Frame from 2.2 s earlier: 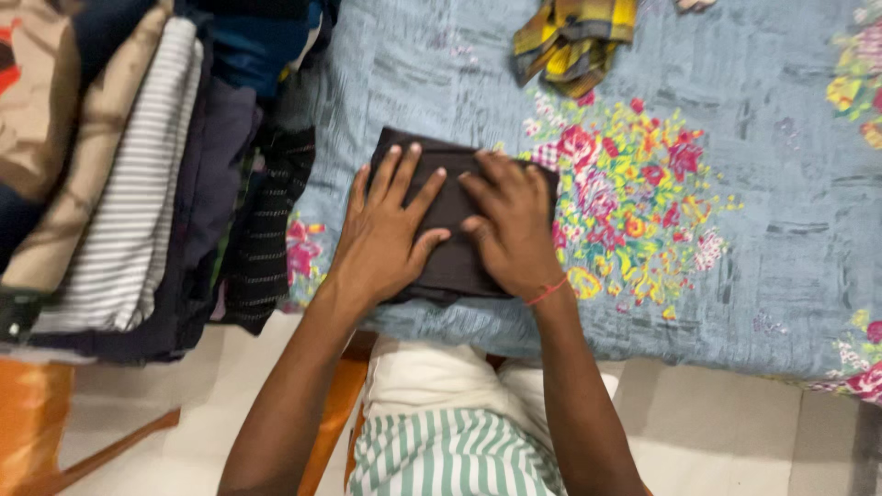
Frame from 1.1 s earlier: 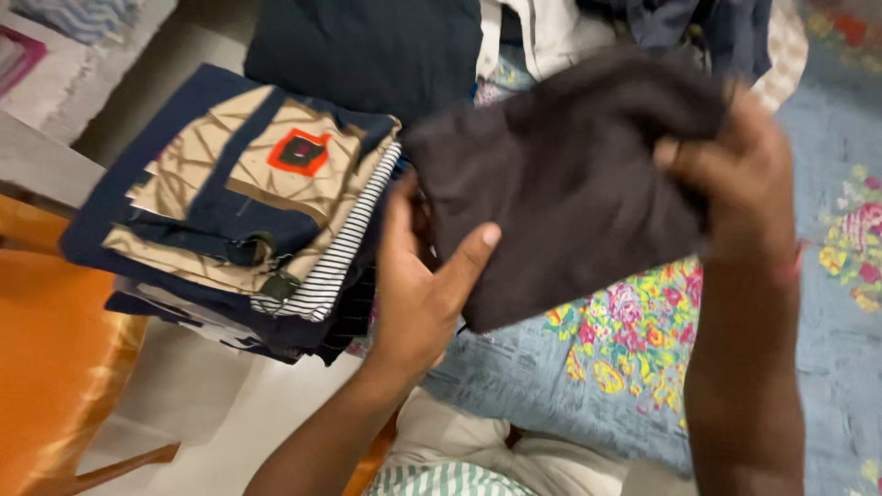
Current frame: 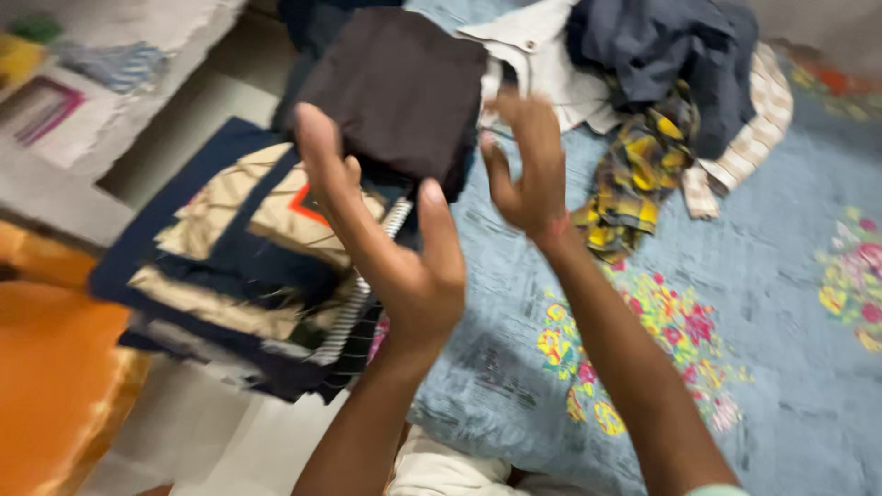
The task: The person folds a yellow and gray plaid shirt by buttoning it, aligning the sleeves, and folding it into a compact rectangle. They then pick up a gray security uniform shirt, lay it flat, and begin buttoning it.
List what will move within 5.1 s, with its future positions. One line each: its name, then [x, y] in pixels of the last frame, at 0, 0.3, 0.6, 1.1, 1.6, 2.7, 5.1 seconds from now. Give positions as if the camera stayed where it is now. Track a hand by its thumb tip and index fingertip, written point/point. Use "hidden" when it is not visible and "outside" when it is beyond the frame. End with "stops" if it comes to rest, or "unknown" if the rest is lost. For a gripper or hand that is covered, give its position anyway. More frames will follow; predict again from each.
yellow and gray plaid shirt: [641, 172] [641, 172] [641, 172] [626, 142] [598, 207] [632, 294] [786, 364]
left hand: [433, 193]/[330, 146] [567, 250]/[576, 210] [566, 243]/[572, 208] [564, 217]/[544, 183] [539, 215]/[560, 218] [567, 291]/[562, 295] [562, 219]/[562, 201]
right hand: [489, 143]/[493, 115] [552, 298]/[564, 263] [578, 288]/[592, 266] [571, 227]/[591, 203] [637, 301]/[607, 281] [708, 250]/[721, 253] unknown

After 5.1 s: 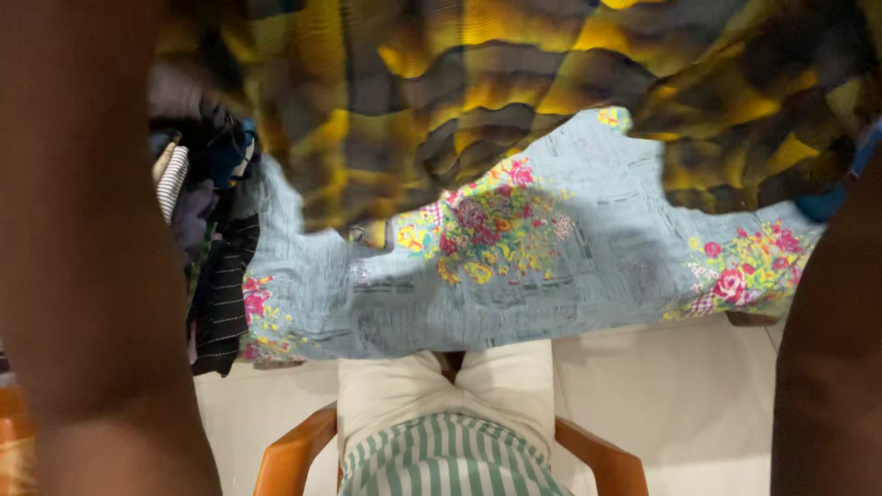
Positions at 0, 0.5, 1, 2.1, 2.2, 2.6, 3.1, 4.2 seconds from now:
yellow and gray plaid shirt: [482, 90] [472, 153] [459, 131] [447, 133] [442, 133] [439, 136] [445, 132] [431, 126]
left hand: [324, 79]/[314, 62] [346, 104]/[334, 90] outside [397, 162]/[382, 136] [396, 162]/[382, 137] [377, 210]/[353, 167] [294, 159]/[294, 160] [394, 256]/[404, 225]

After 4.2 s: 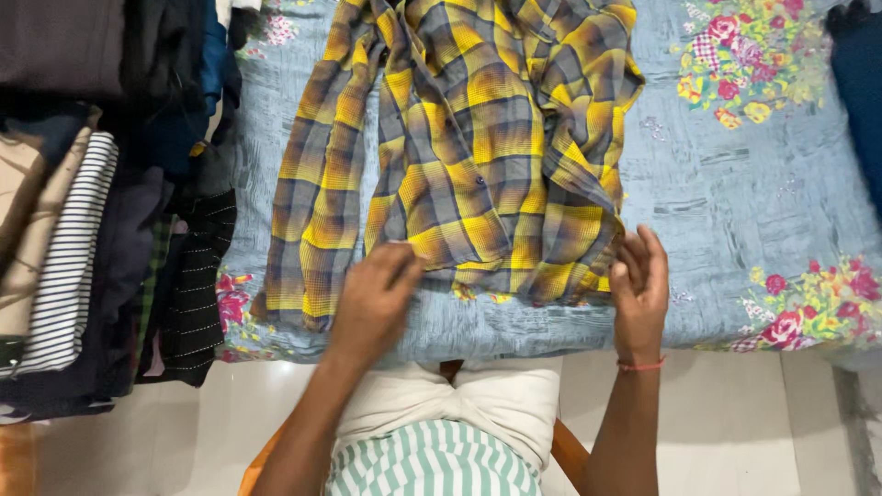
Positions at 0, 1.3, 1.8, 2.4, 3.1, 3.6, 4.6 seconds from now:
yellow and gray plaid shirt: [469, 138] [470, 172] [470, 174] [466, 167] [473, 172] [477, 172] [485, 149]
left hand: [403, 290]/[420, 257] [433, 305]/[440, 254] [472, 314]/[476, 304] [472, 289]/[465, 254] [462, 26]/[456, 8] [470, 10]/outside [491, 33]/[479, 9]
right hand: [614, 264]/[643, 227] [606, 275]/[640, 255] [566, 228]/[589, 206] [647, 138]/[645, 151] [555, 57]/[555, 50] [536, 58]/[554, 45] [528, 63]/[539, 66]

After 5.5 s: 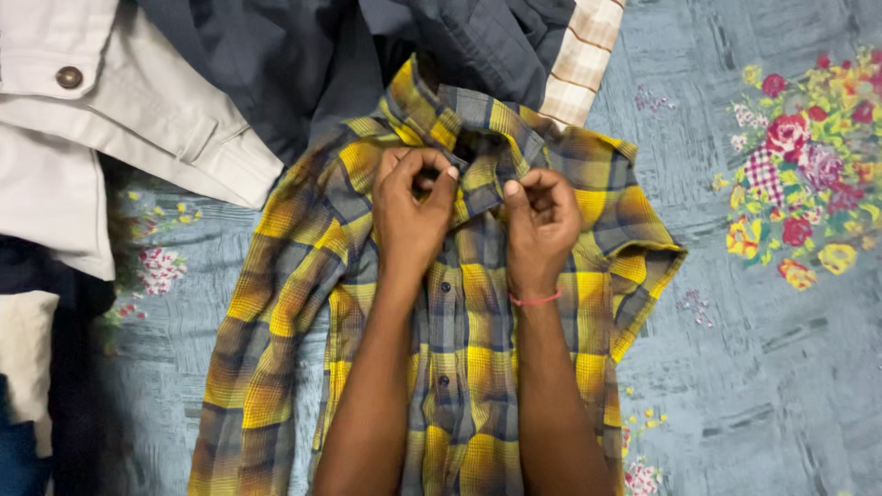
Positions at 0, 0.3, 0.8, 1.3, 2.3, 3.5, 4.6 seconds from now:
yellow and gray plaid shirt: [462, 344] [466, 337] [474, 326] [473, 333] [474, 334] [475, 332] [480, 332]
left hand: [452, 172]/[444, 169] [488, 166]/[481, 164] [499, 161]/[496, 147] [499, 173]/[498, 172] [510, 179]/[507, 172] [500, 173]/[505, 172] [457, 181]/[451, 156]
right hand: [510, 184]/[521, 183] [531, 176]/[539, 177] [519, 178]/[550, 169] [516, 179]/[537, 167] [510, 177]/[534, 148] [511, 181]/[532, 169] [486, 181]/[502, 143]

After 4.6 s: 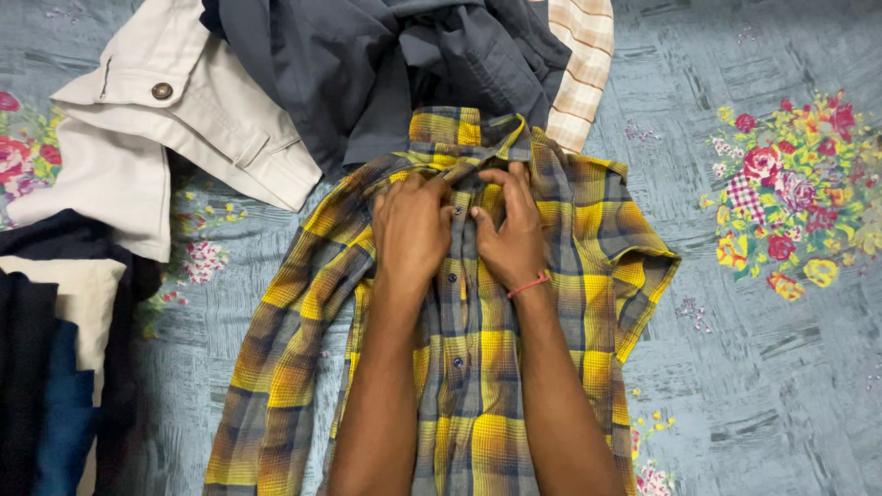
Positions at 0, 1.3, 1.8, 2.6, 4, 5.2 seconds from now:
left hand: [450, 209]/[445, 189] [451, 223]/[446, 216] [450, 218]/[447, 216] [447, 225]/[450, 226] [447, 219]/[446, 211] [439, 214]/[436, 205]
right hand: [475, 210]/[487, 177] [472, 215]/[477, 208] [463, 228]/[467, 208] [455, 232]/[456, 216] [459, 222]/[463, 214] [471, 209]/[463, 197]

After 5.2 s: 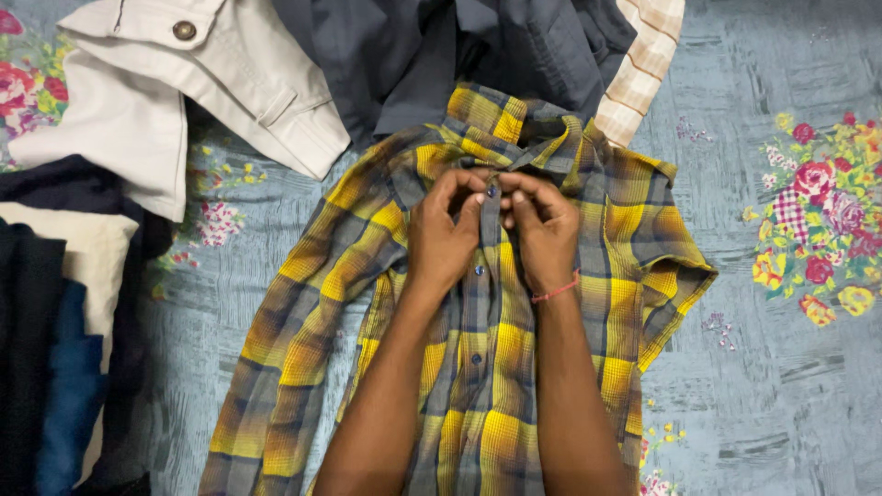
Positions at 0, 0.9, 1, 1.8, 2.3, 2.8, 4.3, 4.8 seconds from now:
left hand: [479, 196]/[478, 187] [458, 230]/[485, 217] [464, 237]/[478, 226] [468, 260]/[471, 243] [474, 254]/[469, 245] [473, 245]/[470, 242] stops
right hand: [511, 194]/[505, 180] [502, 182]/[504, 180] [500, 181]/[500, 173] [500, 244]/[505, 235] [493, 253]/[493, 243] [489, 254]/[489, 245] [480, 255]/[489, 248] [496, 245]/[492, 239]

